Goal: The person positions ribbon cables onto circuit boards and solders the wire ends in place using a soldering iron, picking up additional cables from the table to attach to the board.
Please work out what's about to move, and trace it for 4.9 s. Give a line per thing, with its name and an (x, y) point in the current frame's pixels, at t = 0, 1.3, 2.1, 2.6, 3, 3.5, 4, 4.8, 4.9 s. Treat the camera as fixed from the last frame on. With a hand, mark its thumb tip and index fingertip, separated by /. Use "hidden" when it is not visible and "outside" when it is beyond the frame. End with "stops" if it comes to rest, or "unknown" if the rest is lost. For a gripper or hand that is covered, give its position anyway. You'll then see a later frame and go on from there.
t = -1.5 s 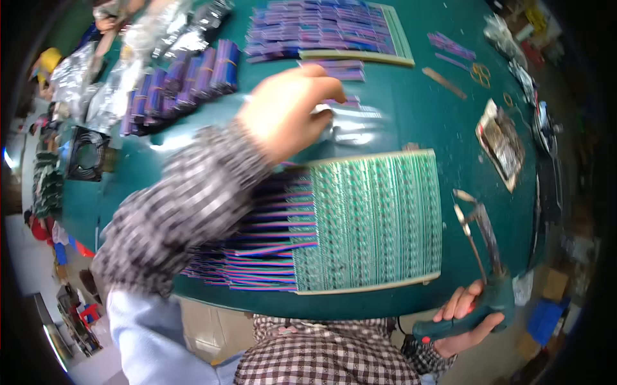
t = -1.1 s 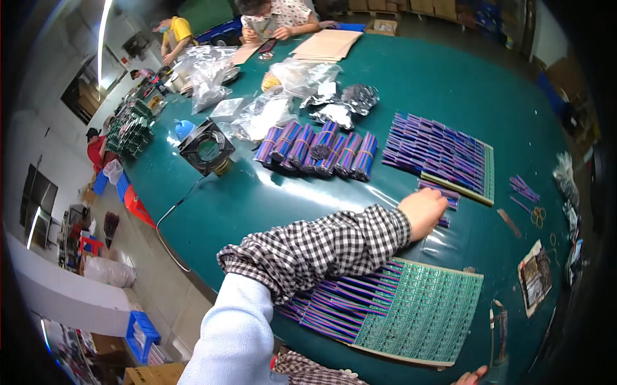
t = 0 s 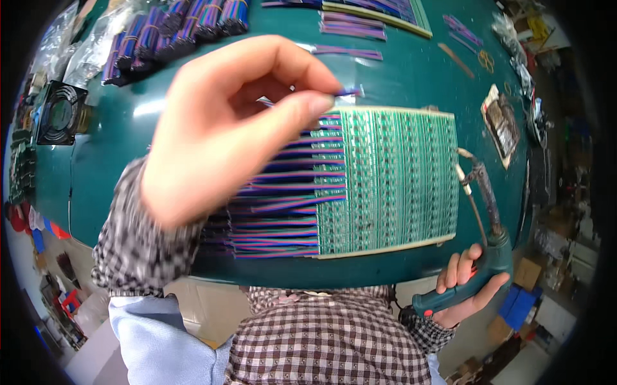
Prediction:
green soldering gun: (496, 245) (442, 296) (435, 292) (440, 294) (441, 291) (440, 293) (436, 291) stops
multicolored ribbon cable: (313, 96) (318, 199) hidden hidden hidden hidden hidden hidden hidden
left hand: (323, 107)/(326, 86) (316, 225)/(333, 207) (318, 225)/(331, 209) (316, 232)/(334, 212) (318, 229)/(336, 209) (310, 235)/(334, 211) stops
right hand: (509, 277)/(475, 246) (426, 346)/(423, 292) (415, 344)/(413, 291) (425, 343)/(422, 290) (428, 340)/(420, 291) (430, 338)/(424, 292) (427, 337)/(418, 293) stops

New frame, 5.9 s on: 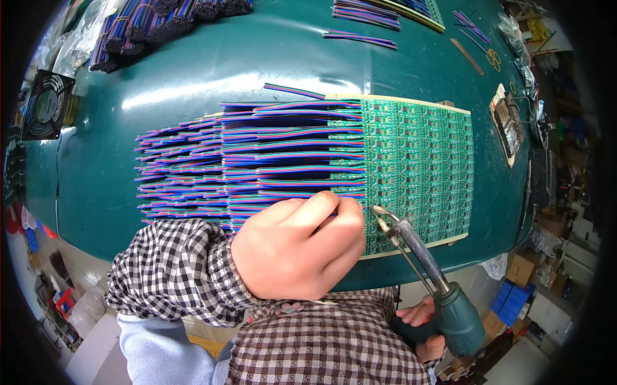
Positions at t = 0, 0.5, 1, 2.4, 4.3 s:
green soldering gun: (447, 295) (446, 295) (449, 296) (444, 297) (501, 233)
left hand: (327, 238)/(355, 215) (321, 243)/(351, 216) (325, 239)/(352, 216) (326, 236)/(352, 215) (336, 24)/(351, 10)
right hand: (439, 340)/(428, 295) (437, 341)/(427, 294) (441, 343)/(427, 298) (436, 344)/(426, 296) (510, 262)/(484, 238)

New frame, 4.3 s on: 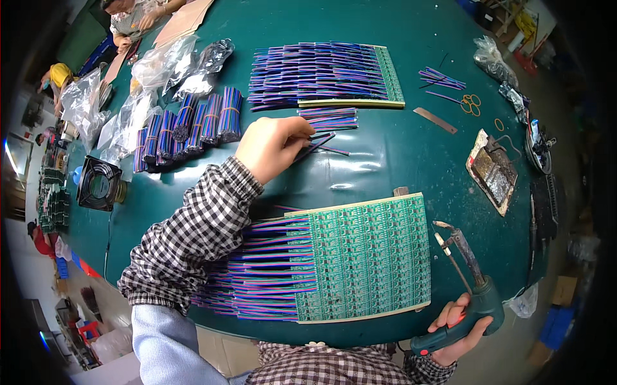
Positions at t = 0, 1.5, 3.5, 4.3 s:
green soldering gun: (482, 289) (417, 353) stops
multicolored ribbon cable: (307, 141) (300, 289) hidden hidden
left hand: (301, 140)/(311, 124) (301, 307)/(314, 292) stops
right hand: (493, 315)/(464, 296) outside/(397, 357) outside/(408, 352) outside/(406, 352)

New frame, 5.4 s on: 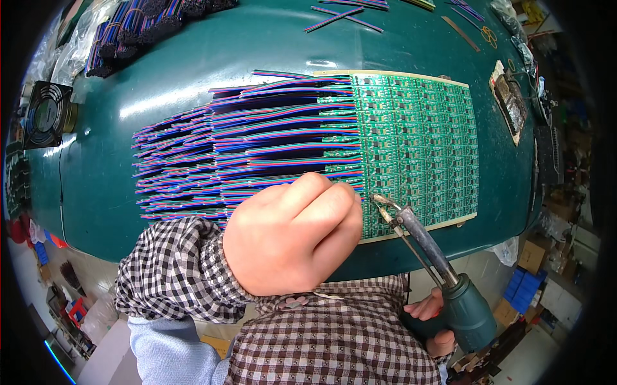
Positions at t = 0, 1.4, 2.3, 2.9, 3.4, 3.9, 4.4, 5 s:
green soldering gun: (455, 286) (460, 290) (468, 277) (474, 268) (503, 237) (503, 235) (497, 258) (463, 288)
multicolored ribbon cable: (334, 19) (334, 19) (334, 19) (334, 19) (342, 12) (331, 3) (333, 205) (332, 210)

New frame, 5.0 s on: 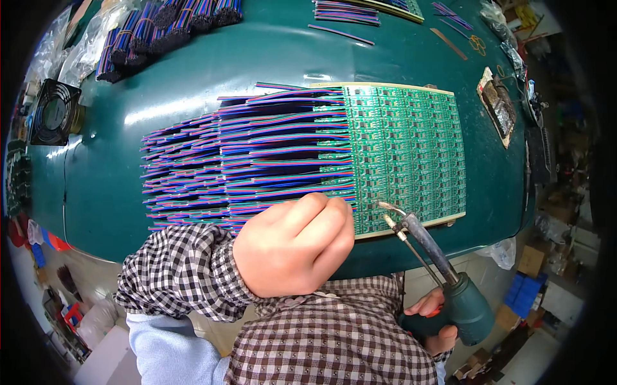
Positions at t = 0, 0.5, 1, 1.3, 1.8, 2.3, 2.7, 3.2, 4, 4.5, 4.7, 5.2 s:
green soldering gun: (456, 284) (442, 284) (446, 287) (446, 287) (443, 288) (454, 283) (463, 267) (466, 248) (451, 285) (442, 288) (440, 288) (446, 291)
right hand: (452, 341)/(434, 289) (431, 335)/(425, 284) (431, 340)/(426, 286) (429, 339)/(425, 287) (427, 341)/(423, 286) (445, 329)/(436, 285) (458, 314)/(442, 269) (466, 294)/(450, 257) (443, 335)/(432, 282) (427, 336)/(427, 293) (425, 335)/(427, 291) (429, 341)/(427, 297)

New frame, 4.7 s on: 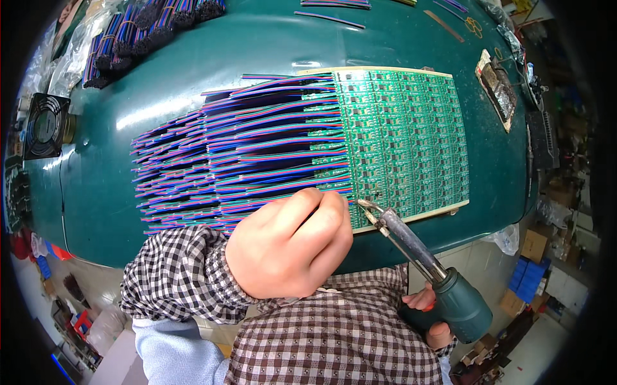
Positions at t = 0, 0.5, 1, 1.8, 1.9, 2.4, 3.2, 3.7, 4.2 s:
green soldering gun: (444, 280) (451, 283) (447, 285) (450, 285) (451, 283) (507, 223) (507, 219) (510, 236) (478, 271)
multicolored ribbon cable: (330, 18) (330, 18) (330, 18) (330, 18) (330, 18) (330, 18) (331, 17) (332, 215) hidden
left hand: (322, 229)/(343, 205) (323, 229)/(344, 206) (323, 228)/(340, 208) (322, 232)/(340, 209) (322, 231)/(340, 207) (313, 220)/(357, 188) (331, 16)/(333, 14) (318, 237)/(347, 211) (326, 238)/(349, 212)
right hand: (430, 330)/(431, 283) (434, 337)/(431, 290) (432, 339)/(428, 293) (437, 338)/(429, 288) (439, 337)/(429, 289) (518, 266)/(486, 229) (518, 254)/(488, 226) (518, 284)/(486, 244) (476, 319)/(453, 272)

